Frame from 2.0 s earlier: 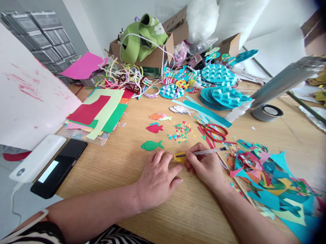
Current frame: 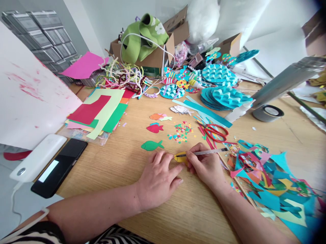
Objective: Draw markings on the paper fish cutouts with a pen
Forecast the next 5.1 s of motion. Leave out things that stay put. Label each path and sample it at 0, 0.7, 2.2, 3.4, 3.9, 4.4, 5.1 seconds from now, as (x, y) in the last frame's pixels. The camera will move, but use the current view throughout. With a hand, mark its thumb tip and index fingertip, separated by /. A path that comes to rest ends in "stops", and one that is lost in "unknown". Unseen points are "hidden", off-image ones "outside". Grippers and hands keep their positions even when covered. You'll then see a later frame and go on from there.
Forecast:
pen with translucent white barrel: (203, 152) (203, 153) (203, 153) (214, 153) (222, 160) (208, 158) (219, 160)
left hand: (181, 180)/(184, 167) (181, 179)/(184, 166) (182, 180)/(184, 167) (181, 179)/(185, 165) (179, 169)/(184, 160) (162, 149)/(168, 136) outside
right hand: (183, 152)/(190, 156) (183, 151)/(190, 156) (184, 153)/(190, 156) (201, 145)/(204, 150) (207, 144)/(202, 142) (197, 149)/(194, 145) (207, 148)/(205, 146)

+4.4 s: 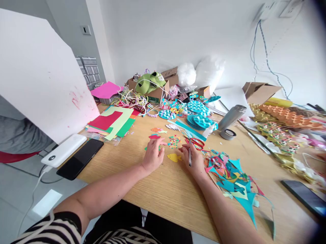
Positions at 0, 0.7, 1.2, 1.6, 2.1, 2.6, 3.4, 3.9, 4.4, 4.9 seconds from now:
pen with translucent white barrel: (190, 154) (196, 155) (197, 154) (192, 153) (190, 155) (187, 154) (184, 158) (182, 158) stops
left hand: (161, 148)/(165, 139) (186, 203)/(191, 195) (185, 197)/(186, 178) (184, 180)/(179, 172) (177, 173)/(174, 160) (179, 174)/(174, 162) (178, 174)/(174, 163) (176, 172)/(174, 164) (176, 171)/(174, 164) (172, 164)/(173, 154)
right hand: (183, 147)/(182, 147) (189, 147)/(188, 147) (189, 146)/(189, 147) (184, 150)/(185, 148) (185, 154)/(182, 152) (184, 157)/(180, 154) (182, 159)/(177, 156) (178, 159)/(173, 155) stops

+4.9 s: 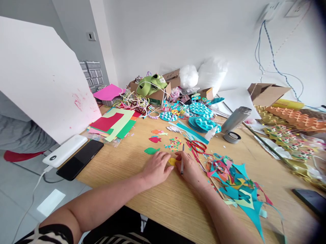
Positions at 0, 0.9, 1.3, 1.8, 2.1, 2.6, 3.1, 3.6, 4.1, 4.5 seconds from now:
pen with translucent white barrel: (182, 159) (185, 161) (187, 160) (190, 160) (189, 159) (185, 162) (185, 162) (187, 162) (196, 161) (200, 161)
left hand: (172, 167)/(173, 157) (167, 163)/(172, 152) (168, 161)/(172, 151) (166, 162)/(172, 154) (172, 160)/(173, 158) (170, 158)/(169, 162) (171, 158)/(169, 162) (174, 157)/(170, 162) (169, 151)/(163, 157) (172, 159)/(167, 163)
right hand: (180, 163)/(174, 156) (172, 160)/(175, 155) (173, 159)/(176, 154) (176, 156)/(179, 152) (175, 158)/(178, 152) (170, 160)/(174, 155) (171, 160)/(174, 155) (172, 160)/(174, 155) (184, 151)/(185, 152) (187, 150)/(189, 151)

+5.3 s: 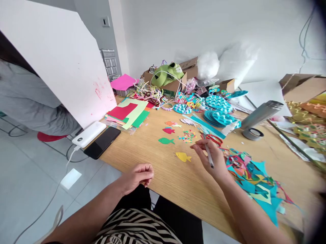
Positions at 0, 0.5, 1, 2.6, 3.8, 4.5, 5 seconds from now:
pen with translucent white barrel: (209, 155) (183, 179) (190, 215) (183, 189) (212, 216) (169, 187) (190, 174)
left hand: (156, 173)/(150, 179) (157, 182)/(152, 193) (152, 179)/(145, 186) (163, 174)/(160, 187) (167, 169)/(171, 165) (148, 151)/(149, 145) (159, 155)/(162, 152)
right hand: (194, 146)/(195, 145) (185, 176)/(173, 167) (188, 207)/(178, 206) (166, 177)/(171, 177) (196, 207)/(196, 204) (155, 195)/(158, 173) unknown

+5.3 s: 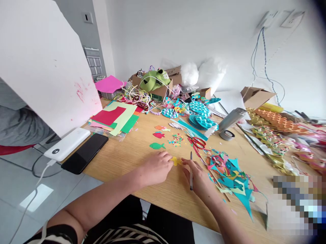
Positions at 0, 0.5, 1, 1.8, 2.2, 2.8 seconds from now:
pen with translucent white barrel: (191, 171) (186, 163) (187, 162) (197, 150) (195, 151) (198, 153)
yellow paper fish: (176, 161) (176, 161) (176, 163) (178, 147) (177, 147) (180, 146)
left hand: (169, 167)/(173, 167) (169, 170)/(172, 169) (171, 162)/(176, 160) (176, 148)/(180, 139) (177, 147)/(176, 141) (181, 144)/(176, 148)
right hand: (185, 167)/(181, 165) (183, 162)/(178, 160) (184, 162)/(179, 158) (185, 142)/(188, 143) (184, 145)/(186, 145) (187, 144)/(189, 145)

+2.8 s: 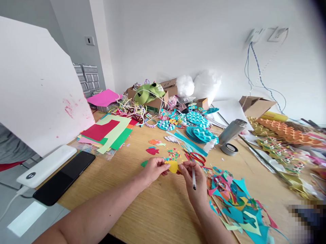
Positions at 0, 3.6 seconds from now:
pen with translucent white barrel: (194, 176) (172, 178)
yellow paper fish: (173, 167) (149, 134)
left hand: (174, 164)/(170, 168) (151, 143)/(155, 143)
right hand: (180, 165)/(184, 165) (169, 183)/(164, 184)

